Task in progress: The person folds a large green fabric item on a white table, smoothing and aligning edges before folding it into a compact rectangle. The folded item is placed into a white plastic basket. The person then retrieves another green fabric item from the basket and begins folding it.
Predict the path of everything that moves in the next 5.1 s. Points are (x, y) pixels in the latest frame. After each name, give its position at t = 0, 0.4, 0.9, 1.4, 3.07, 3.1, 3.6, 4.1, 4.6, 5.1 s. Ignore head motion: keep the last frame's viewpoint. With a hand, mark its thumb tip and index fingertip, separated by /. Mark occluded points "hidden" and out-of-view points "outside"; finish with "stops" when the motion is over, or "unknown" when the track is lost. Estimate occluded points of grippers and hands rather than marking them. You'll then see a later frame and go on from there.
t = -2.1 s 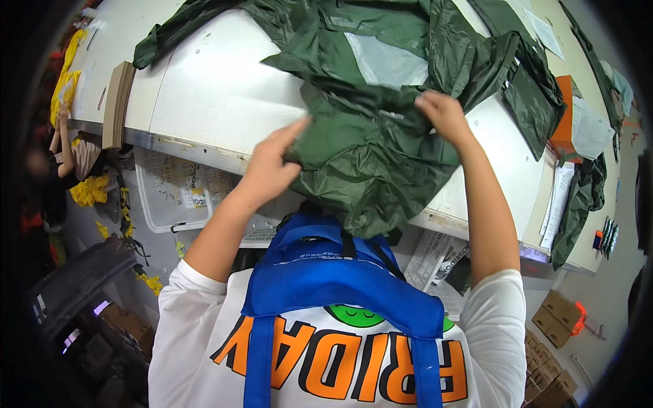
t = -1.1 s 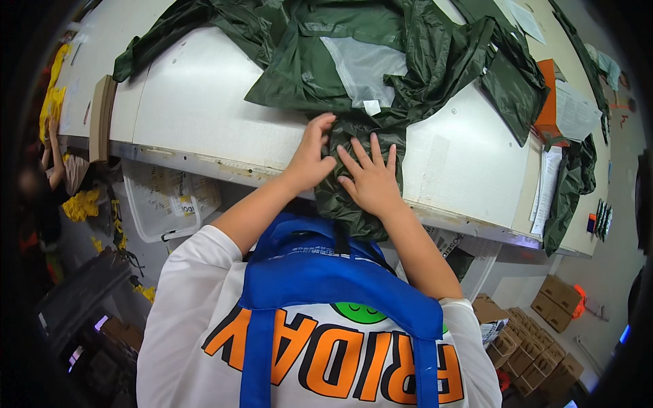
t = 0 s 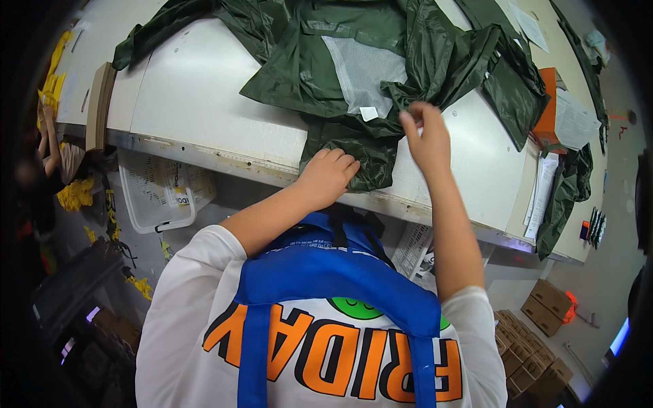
large dark green raincoat: (357, 56) (356, 50) (359, 45) (356, 39) (354, 41) (356, 43) (364, 51) (361, 52) (363, 52) (384, 66)
left hand: (345, 193)/(357, 167) (347, 178)/(346, 171) (349, 161)/(349, 143) (357, 132)/(353, 118) (375, 153)/(380, 138) (377, 156)/(380, 142) (388, 164)/(386, 153) (383, 165)/(378, 161) (296, 112)/(290, 111) (390, 227)/(399, 220)
right hand: (399, 119)/(413, 111) (450, 138)/(463, 138) (365, 151)/(369, 137) (373, 138)/(382, 130) (391, 142)/(393, 129) (397, 141)/(399, 126) (404, 143)/(402, 141) (394, 168)/(398, 160) (416, 175)/(422, 170) (354, 91)/(383, 62)

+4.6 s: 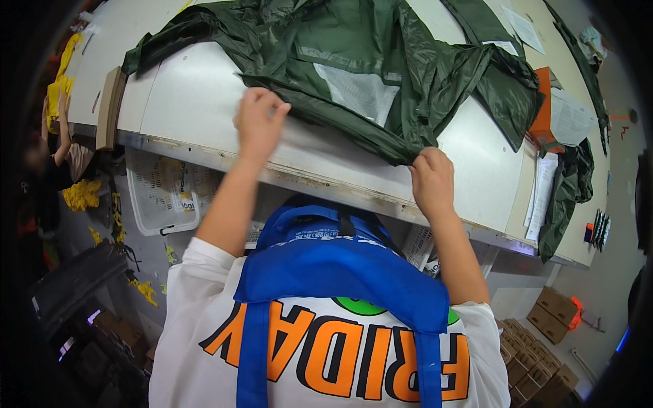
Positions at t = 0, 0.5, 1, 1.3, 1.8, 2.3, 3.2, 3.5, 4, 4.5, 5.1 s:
large dark green raincoat: (352, 56) (374, 69) (335, 58) (290, 34) (260, 40) (324, 39) (349, 33) (359, 55) (365, 55) (358, 67) (350, 50)
left hand: (292, 113)/(287, 113) (384, 222)/(393, 215) (171, 138)/(159, 131) (228, 152)/(223, 121) (215, 128)/(214, 105) (253, 115)/(243, 85) (227, 105)/(234, 68) (112, 128)/(112, 102) (326, 24)/(332, 5) (356, 54)/(347, 44) (327, 66)/(331, 50)
right hand: (408, 171)/(413, 166) (347, 94)/(374, 66) (383, 120)/(387, 95) (249, 74)/(247, 69) (224, 145)/(235, 89) (298, 89)/(320, 81) (336, 92)/(342, 78) (388, 71)/(406, 64) (395, 69)/(395, 52) (380, 49)/(378, 40) (381, 60)/(375, 50)

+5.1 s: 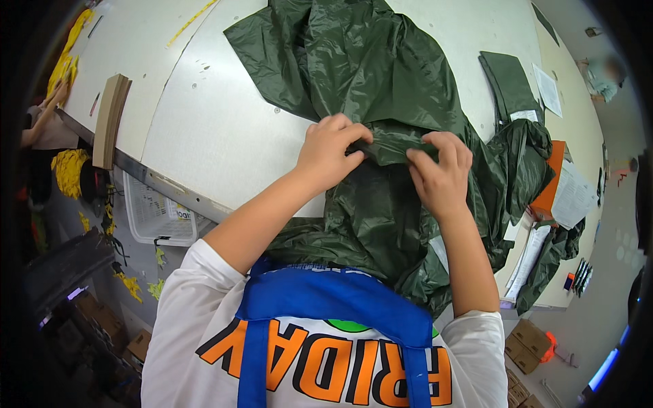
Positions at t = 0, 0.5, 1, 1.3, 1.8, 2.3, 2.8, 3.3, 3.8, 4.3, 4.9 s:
large dark green raincoat: (388, 143) (373, 166) (374, 164) (362, 174) (362, 175) (363, 175) (316, 170) (343, 159) (366, 182) (351, 161) (324, 159)
left hand: (358, 154)/(366, 136) (327, 215)/(324, 219) (331, 257)/(328, 258) (327, 258)/(324, 258) (305, 251)/(300, 255) (321, 137)/(325, 95) (104, 145)/(94, 118) (202, 134)/(181, 111) (420, 171)/(421, 132) (355, 204)/(362, 189) (351, 206)/(348, 189)
right hand: (417, 164)/(415, 154) (441, 214)/(437, 207) (351, 220)/(335, 211) (344, 225)/(334, 223) (428, 149)/(438, 140) (297, 248)/(287, 223) (479, 98)/(476, 79) (410, 260)/(401, 227) (484, 169)/(485, 164) (417, 174)/(418, 155) (409, 231)/(425, 190)

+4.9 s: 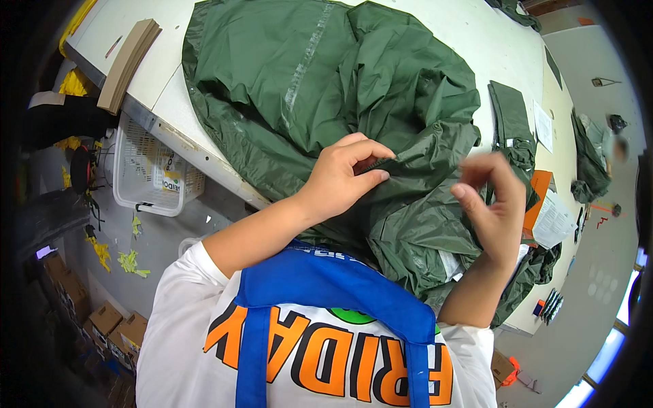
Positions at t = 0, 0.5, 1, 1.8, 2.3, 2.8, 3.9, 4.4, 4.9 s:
large dark green raincoat: (372, 128) (362, 135) (346, 142) (303, 135) (266, 145) (254, 179) (283, 162) (296, 194) (304, 206)
left hand: (383, 175)/(384, 159) (371, 184)/(363, 187) (239, 140)/(204, 127) (209, 138)/(211, 131) (169, 160)/(164, 134) (195, 186)/(152, 139) (212, 172)/(209, 168) (259, 186)/(257, 183) (288, 156)/(284, 145)
right hand: (441, 195)/(455, 164) (399, 200)/(391, 166) (567, 131)/(560, 118) (284, 198)/(284, 193) (266, 206)/(265, 201) (267, 174)/(264, 180) (247, 208)/(246, 200) (286, 195)/(297, 178) (310, 146)/(326, 134)

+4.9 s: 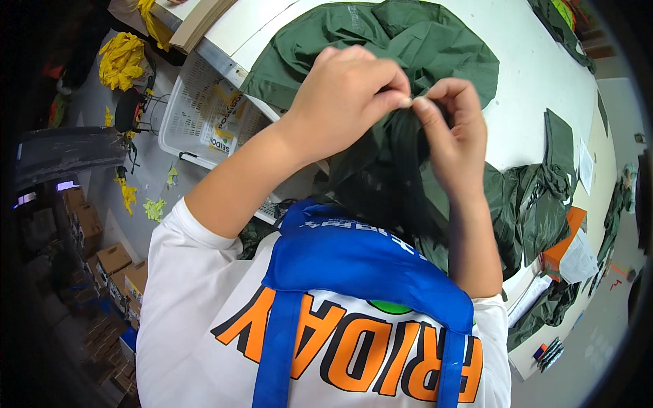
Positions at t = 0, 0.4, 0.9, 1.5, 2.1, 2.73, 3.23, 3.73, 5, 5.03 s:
large dark green raincoat: (398, 153) (431, 165) (461, 154) (435, 134) (448, 145) (461, 183) (471, 177) (418, 164) stops
left hand: (396, 104)/(394, 94) (383, 138)/(373, 119) outside outside (398, 28)/(404, 10) (448, 34)/(453, 24) outside (407, 112)/(430, 97) (399, 154)/(403, 146) (393, 153)/(398, 145)
right hand: (417, 101)/(431, 96) (430, 144)/(437, 118) (593, 224)/(591, 219) (472, 194)/(474, 188) (435, 265)/(434, 251) (449, 113)/(441, 128) (497, 280)/(492, 288) (460, 251)/(469, 246) (491, 278)/(494, 280) (493, 273)/(496, 274)

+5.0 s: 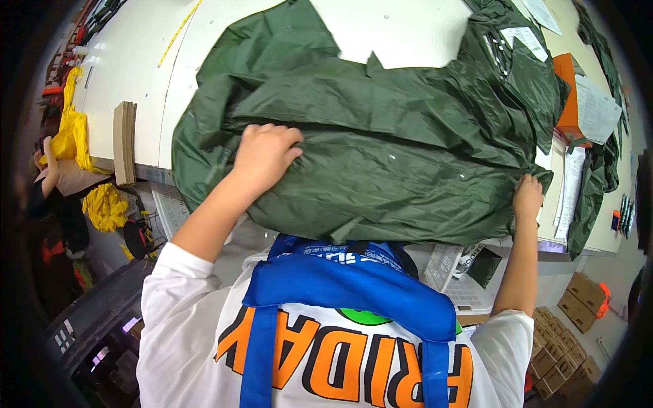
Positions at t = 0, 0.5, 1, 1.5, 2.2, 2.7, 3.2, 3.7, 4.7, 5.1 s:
large dark green raincoat: (347, 143) (347, 147) (343, 148) (311, 153) (281, 166) (252, 182) (243, 187) (318, 136) (241, 133) (189, 165)
left hand: (304, 154)/(302, 144) (294, 162)/(294, 155) (300, 163)/(296, 159) (257, 193)/(242, 181) (229, 146)/(237, 147) (219, 178)/(206, 167) (234, 215)/(214, 208) (202, 139)/(198, 140) (155, 158)/(163, 142) (157, 156)/(172, 136)
right hand: (512, 183)/(516, 184) (390, 173)/(393, 168) (391, 173)/(396, 172) (415, 149)/(420, 144) (253, 226)/(246, 219) (248, 215)/(236, 211) (252, 202)/(248, 196) (311, 180)/(313, 169) (324, 0)/outside (190, 154)/(169, 154)

